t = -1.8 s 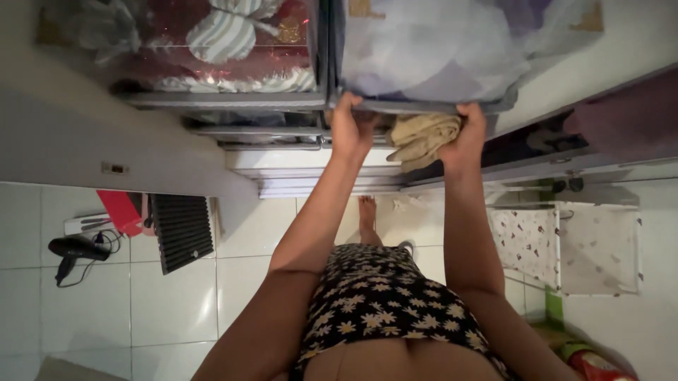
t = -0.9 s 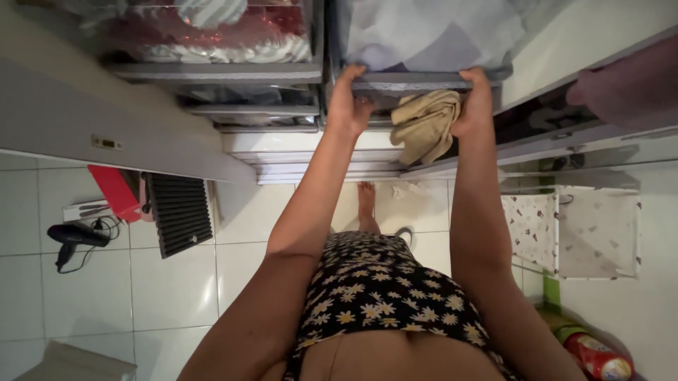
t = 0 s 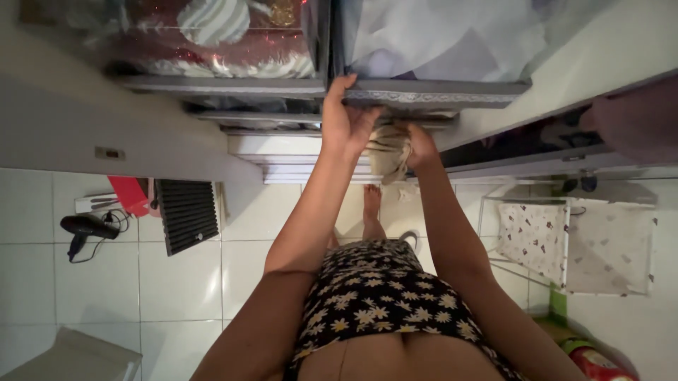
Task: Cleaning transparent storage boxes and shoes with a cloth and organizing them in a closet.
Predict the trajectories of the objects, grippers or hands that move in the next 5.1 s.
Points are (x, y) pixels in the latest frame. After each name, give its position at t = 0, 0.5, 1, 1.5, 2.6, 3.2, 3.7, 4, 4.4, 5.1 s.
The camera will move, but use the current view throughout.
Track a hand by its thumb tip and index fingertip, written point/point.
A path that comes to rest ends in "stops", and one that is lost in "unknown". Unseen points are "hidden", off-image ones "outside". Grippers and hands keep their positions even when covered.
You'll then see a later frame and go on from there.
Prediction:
beige cleaning cloth: (389, 150) (419, 139) (431, 141) (449, 147) (416, 128) (361, 151) (373, 208) (361, 215) (269, 287) (71, 338)
left hand: (351, 77)/(356, 76) (364, 85)/(364, 83) (360, 75)/(360, 73) (361, 92)/(357, 93) (346, 83)/(337, 73) (346, 133)/(361, 128) (353, 179)/(351, 186) (342, 194)/(335, 195) (239, 284)/(243, 281) (28, 360)/(35, 345)
right hand: (392, 132)/(390, 122) (413, 102)/(409, 99) (435, 99)/(431, 101) (466, 107)/(500, 91) (417, 123)/(439, 95) (357, 161)/(355, 150) (365, 177)/(362, 180) (354, 188)/(351, 191) (252, 261)/(252, 258) (51, 313)/(55, 309)

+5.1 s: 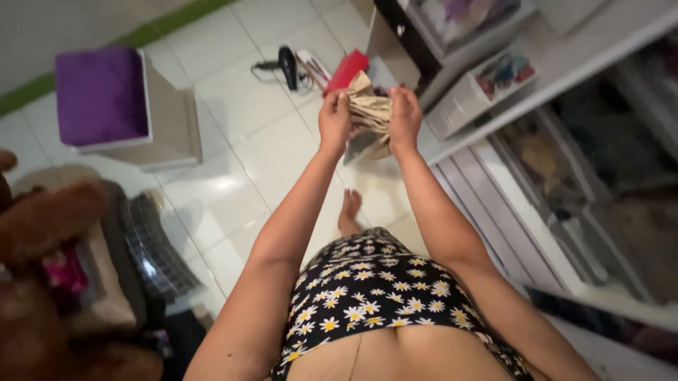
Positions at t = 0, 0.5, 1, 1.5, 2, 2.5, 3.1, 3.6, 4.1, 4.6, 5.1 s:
beige cleaning cloth: (369, 112) (394, 39) (410, 29) (404, 59) (409, 47) (439, 53) (548, 49) outside (475, 39) outside outside
clear box with high heels and purple tinsel: (466, 16) (466, 16) (466, 16) (472, 23) (467, 6) outside outside (441, 6) outside outside outside
left hand: (344, 93)/(351, 91) (373, 7)/(381, 4) outside outside outside outside outside outside outside outside outside
right hand: (397, 90)/(392, 90) (427, 6)/(407, 19) (451, 7)/(435, 5) (434, 51)/(430, 48) (441, 37)/(441, 32) (478, 34)/(471, 33) (569, 63)/(591, 49) (503, 9)/(518, 6) (496, 44)/(522, 36) outside outside/(482, 2)

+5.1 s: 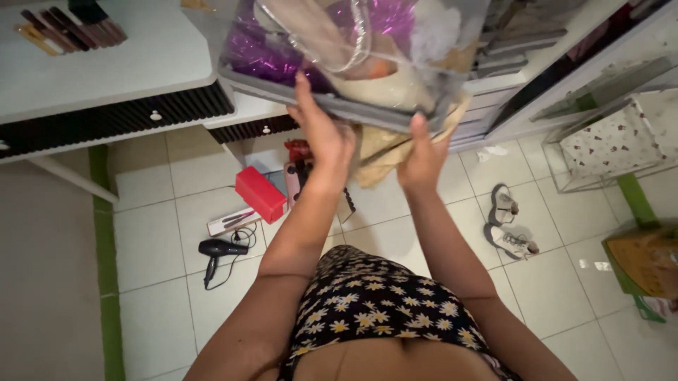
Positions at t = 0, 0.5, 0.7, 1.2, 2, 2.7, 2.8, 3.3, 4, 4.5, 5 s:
beige cleaning cloth: (392, 148) (437, 141) (452, 141) (514, 93) (386, 140) (407, 166) (424, 175) (532, 83) (386, 111) (399, 95) (464, 74)
clear box with high heels and purple tinsel: (350, 53) (397, 52) (403, 55) (406, 52) (373, 37) (408, 59) (401, 68) (375, 49) (316, 38) (330, 33) (352, 45)
left hand: (296, 79)/(293, 77) (227, 74)/(291, 44) (278, 69)/(299, 59) (306, 82)/(328, 76) (306, 86)/(329, 75) (262, 68)/(324, 64) (284, 73)/(330, 72) (308, 73)/(327, 71) (294, 69)/(295, 59) (292, 76)/(298, 68) (326, 84)/(314, 69)
right hand: (416, 119)/(446, 93) (512, 92)/(507, 72) (527, 81)/(523, 65) (456, 114)/(473, 93) (371, 177)/(370, 144) (449, 103)/(458, 83) (449, 104)/(459, 82) (496, 111)/(521, 92) (354, 137)/(352, 116) (358, 124)/(361, 108) (465, 109)/(502, 85)

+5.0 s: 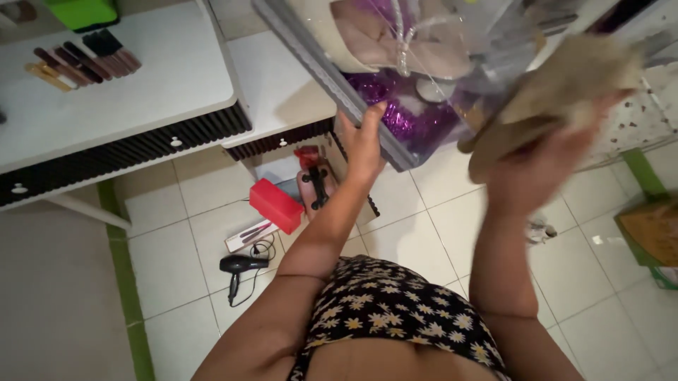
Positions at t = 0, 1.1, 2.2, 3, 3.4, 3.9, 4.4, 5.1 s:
beige cleaning cloth: (551, 95) (560, 129) (463, 108) (467, 134) (533, 119) (540, 153) (603, 188) (603, 201)
clear box with high heels and purple tinsel: (403, 64) (364, 63) (376, 73) (381, 79) (397, 80) (450, 79) (448, 88) (474, 97)
left hand: (379, 107)/(359, 89) (340, 106)/(340, 107) (351, 131)/(351, 129) (346, 130)/(342, 122) (365, 134)/(367, 131) (397, 152)/(402, 153) (410, 167)/(413, 165) (421, 169)/(421, 172)
right hand: (555, 132)/(594, 105) (601, 136)/(617, 106) (443, 113)/(465, 121) (484, 138)/(485, 133) (497, 137)/(518, 136) (515, 160)/(529, 157) (602, 204)/(587, 182) (628, 207)/(604, 192)

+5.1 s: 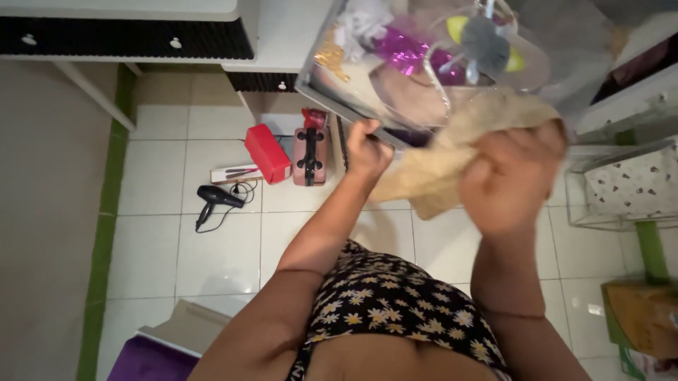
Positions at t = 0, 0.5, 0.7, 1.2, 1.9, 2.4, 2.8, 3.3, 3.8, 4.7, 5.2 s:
beige cleaning cloth: (466, 143) (623, 94) (512, 43) (506, 46) (527, 99) (530, 86) (457, 63) (383, 39) outside outside (481, 13)
clear box with high heels and purple tinsel: (440, 64) (418, 100) (419, 117) (420, 108) (406, 74) (353, 36) (357, 50) (346, 41) (352, 45) (342, 18) (319, 27)
left hand: (371, 124)/(371, 128) (334, 88)/(345, 90) (339, 96)/(349, 101) (341, 97)/(357, 97) (319, 81)/(334, 73) (304, 78)/(305, 80) (321, 97)/(318, 92) (307, 95)/(303, 94) (312, 101)/(308, 97) (273, 79)/(280, 65) (282, 75)/(284, 78)
right hand: (488, 156)/(467, 132) (616, 60)/(603, 48) (566, 20)/(553, 11) (539, 21)/(533, 28) (579, 69)/(562, 62) (595, 36)/outside unknown

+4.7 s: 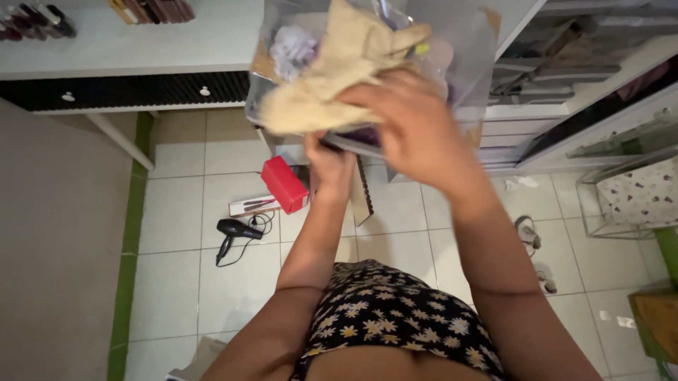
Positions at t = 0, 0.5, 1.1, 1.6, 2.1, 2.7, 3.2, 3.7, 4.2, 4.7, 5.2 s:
beige cleaning cloth: (339, 69) (530, 70) (465, 80) (559, 103) (621, 149) (616, 239) outside outside outside outside outside
clear box with high heels and purple tinsel: (381, 69) (362, 78) (379, 82) (428, 89) (519, 124) (629, 109) outside outside outside outside outside
left hand: (318, 126)/(324, 112) (326, 122)/(327, 124) (349, 125)/(345, 126) (391, 130)/(389, 130) (482, 153)/(478, 154) (579, 119)/(577, 120) outside outside outside outside outside
right hand: (390, 121)/(350, 94) (536, 105)/(580, 77) (443, 120)/(469, 74) (526, 141)/(563, 107) (592, 181)/(636, 155) outside/(653, 207) outside outside outside outside outside

